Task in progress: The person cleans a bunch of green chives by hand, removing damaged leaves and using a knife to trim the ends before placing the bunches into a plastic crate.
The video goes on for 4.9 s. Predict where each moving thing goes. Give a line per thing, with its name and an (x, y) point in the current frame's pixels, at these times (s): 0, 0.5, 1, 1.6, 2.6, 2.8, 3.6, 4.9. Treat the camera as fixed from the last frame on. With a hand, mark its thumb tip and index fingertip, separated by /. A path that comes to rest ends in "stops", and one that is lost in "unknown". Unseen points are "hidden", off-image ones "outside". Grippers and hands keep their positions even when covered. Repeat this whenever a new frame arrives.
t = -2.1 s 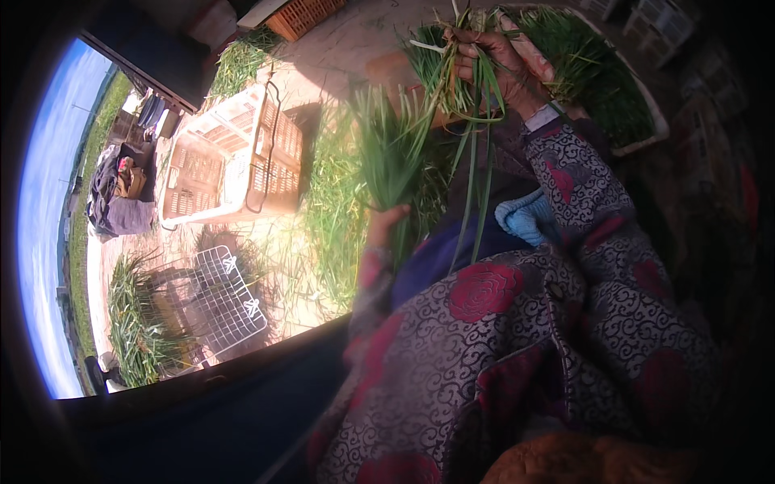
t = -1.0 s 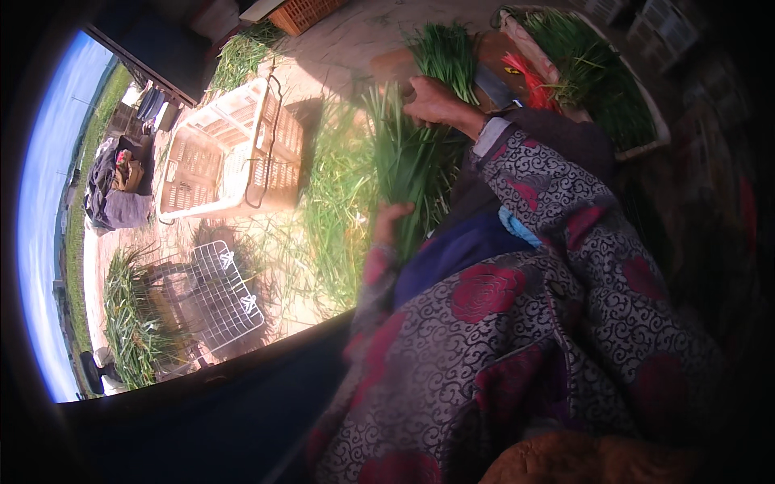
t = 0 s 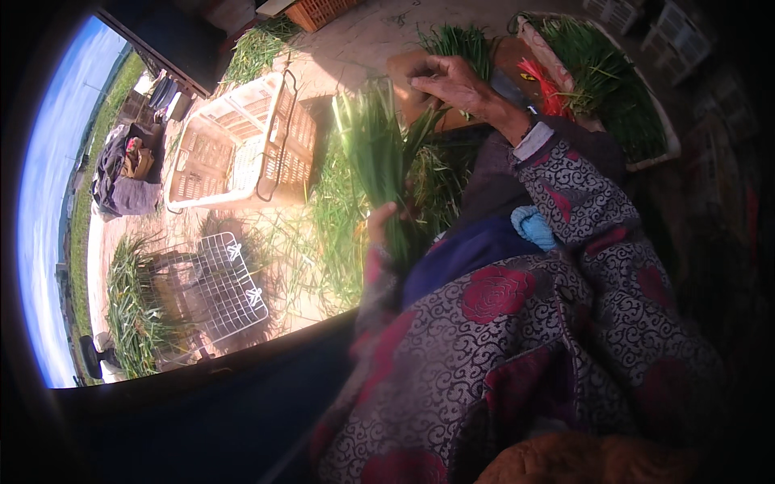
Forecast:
large bunch of green chives: (381, 163) (407, 158) (405, 166) (404, 163) (358, 174) (371, 169) (380, 169) (369, 173)
left hand: (391, 204)/(404, 180) (424, 204)/(423, 190) (423, 210)/(418, 197) (417, 201)/(420, 192) (360, 210)/(371, 177) (376, 205)/(390, 174) (388, 208)/(398, 188) (385, 211)/(387, 186)
right hand: (415, 84)/(412, 76) (418, 96)/(416, 82) (418, 66)/(421, 68) (417, 149)/(415, 135) (428, 129)/(427, 149) (433, 95)/(426, 104) (429, 82)/(428, 83) (430, 101)/(427, 93)

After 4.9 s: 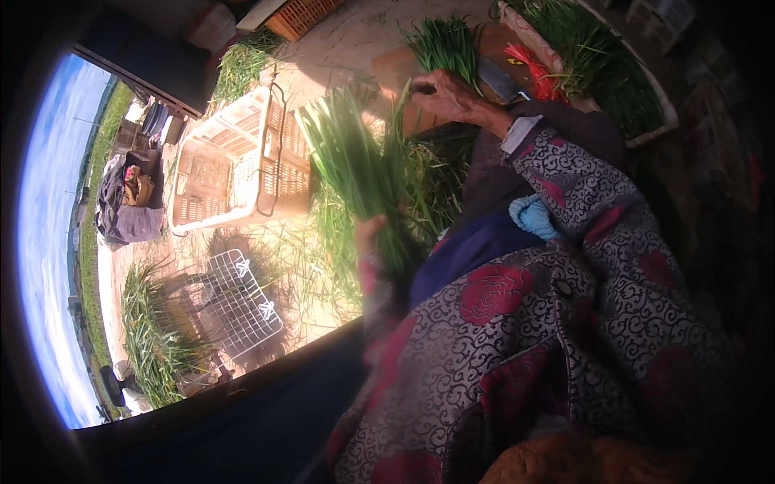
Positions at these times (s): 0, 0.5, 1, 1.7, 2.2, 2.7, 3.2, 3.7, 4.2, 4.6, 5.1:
large bunch of green chives: (361, 179) (343, 185) (355, 193) (346, 186) (355, 163) (357, 167) (353, 162) (346, 166) (348, 166) (347, 167) (338, 170)
left hand: (381, 216)/(381, 190) (362, 227)/(367, 208) (375, 227)/(381, 202) (368, 206)/(362, 182) (384, 190)/(374, 174) (373, 203)/(383, 187) (382, 193)/(377, 176) (375, 192)/(369, 181) (381, 191)/(372, 178) (376, 196)/(371, 183) (371, 194)/(364, 186)
right hand: (414, 99)/(410, 92) (426, 112)/(420, 104) (424, 68)/(425, 71) (411, 96)/(415, 98) (401, 122)/(403, 119) (394, 137)/(389, 133) (400, 143)/(412, 147) (422, 110)/(423, 101) (391, 147)/(393, 141) (392, 124)/(392, 116) (447, 126)/(445, 119)

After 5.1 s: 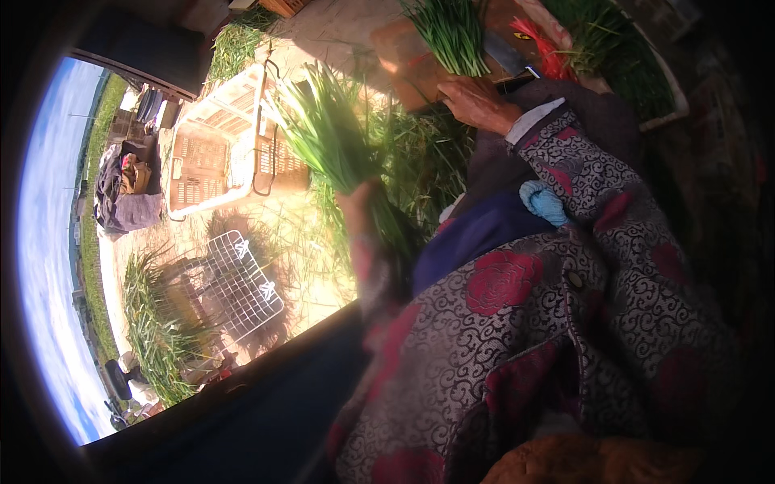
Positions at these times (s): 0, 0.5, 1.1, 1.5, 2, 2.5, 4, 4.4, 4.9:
large bunch of green chives: (341, 150) (352, 144) (354, 140) (355, 138) (329, 141) (325, 151) (380, 146) (341, 167) (381, 160)
small bunch of green chives: hidden hidden hidden (422, 122) (438, 91) (452, 65) (430, 121) (471, 107) (444, 137)
left hand: (376, 175)/(370, 166) (382, 176)/(373, 165) (383, 178)/(374, 164) (384, 176)/(374, 161) (359, 171)/(363, 151) (356, 179)/(355, 161) (402, 181)/(405, 168) (369, 191)/(376, 172) (393, 194)/(405, 166)
right hand: (457, 104)/(456, 97) (405, 112)/(407, 105) (409, 97)/(406, 78) (410, 78)/(411, 85) (407, 145)/(410, 153) (439, 26)/(437, 28) (401, 99)/(398, 93) (440, 71)/(435, 67) (390, 111)/(389, 100)

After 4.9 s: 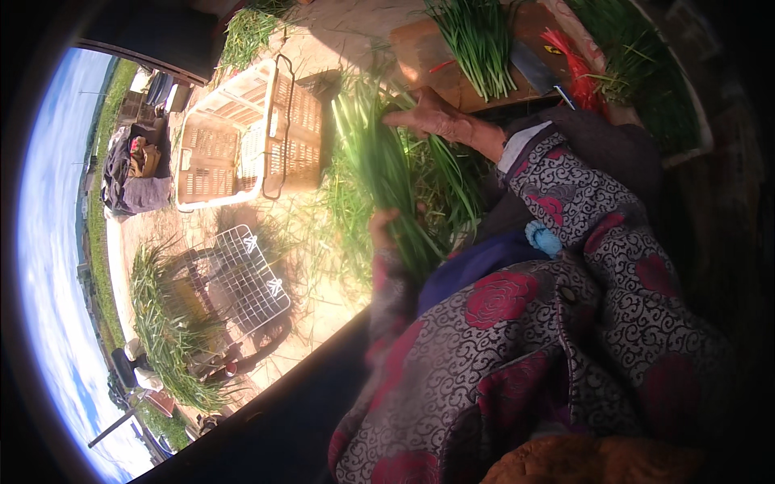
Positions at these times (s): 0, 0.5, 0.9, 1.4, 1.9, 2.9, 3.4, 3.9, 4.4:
large bunch of green chives: (381, 172) (370, 177) (352, 189) (365, 184) (357, 186) (374, 179) (354, 195) (361, 192) (378, 185)
small bunch of green chives: (443, 151) (446, 135) (471, 138) (455, 147) (444, 149) (463, 156) (487, 139) (455, 148) (456, 150)
left hand: (391, 207)/(404, 178) (393, 205)/(390, 192) (384, 211)/(384, 197) (392, 208)/(394, 195) (387, 212)/(386, 197) (409, 223)/(398, 205) (381, 227)/(388, 219) (390, 225)/(395, 215) (397, 217)/(402, 212)
right hand: (391, 124)/(391, 111) (409, 86)/(407, 91) (424, 121)/(427, 103) (407, 124)/(414, 122) (392, 129)/(397, 119) (412, 150)/(395, 138) (469, 118)/(469, 114) (412, 98)/(418, 92) (406, 112)/(415, 115)

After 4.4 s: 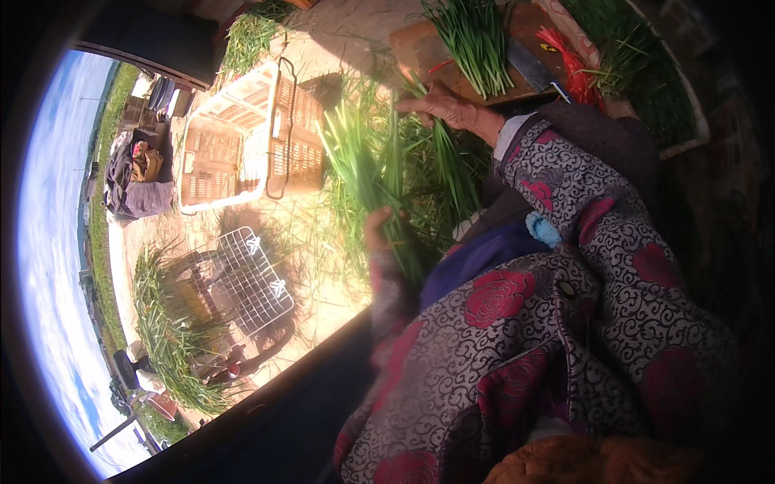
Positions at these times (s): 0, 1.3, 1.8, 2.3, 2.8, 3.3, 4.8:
large bunch of green chives: (368, 179) (352, 179) (343, 179) (340, 192) (367, 177) (360, 183) (338, 194)
small bunch of green chives: (444, 143) (471, 135) (487, 103) (438, 192) (414, 149) (431, 133) (425, 183)
left hand: (387, 210)/(392, 205) (381, 203)/(385, 190) (358, 214)/(357, 193) (368, 213)/(372, 207) (390, 202)/(393, 196) (366, 211)/(382, 193) (355, 207)/(363, 204)
right hand: (394, 107)/(403, 110) (439, 103)/(441, 99) (443, 70)/(436, 64) (408, 193)/(407, 186) (364, 120)/(371, 117) (385, 101)/(384, 88) (393, 169)/(396, 165)

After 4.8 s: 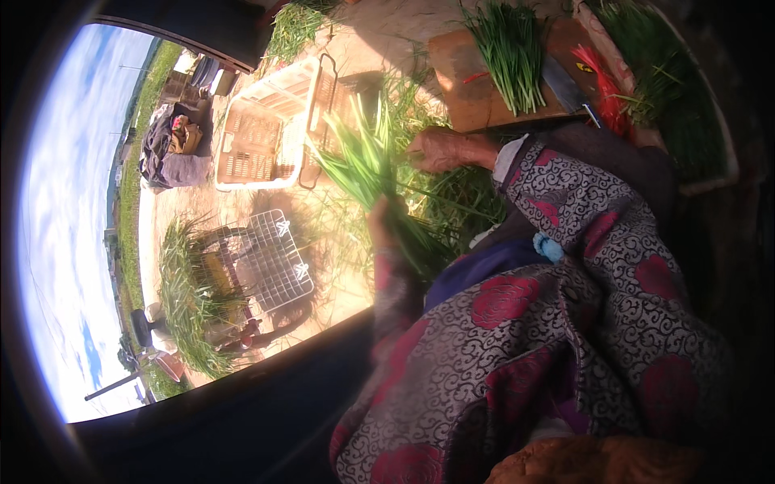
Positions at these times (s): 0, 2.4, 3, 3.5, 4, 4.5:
large bunch of green chives: (373, 179) (362, 203) (369, 198) (372, 192) (403, 185) (395, 190)
small bunch of green chives: (458, 181) (503, 131) (463, 173) (478, 154) (461, 159) (476, 147)
left hand: (387, 194)/(396, 193) (380, 215)/(385, 206) (373, 198)/(384, 192) (377, 203)/(388, 198) (413, 203)/(417, 201) (406, 202)/(408, 202)
right hand: (429, 164)/(432, 160) (472, 76)/(476, 76) (423, 157)/(423, 150) (434, 120)/(443, 114) (415, 131)/(420, 127) (439, 117)/(440, 103)

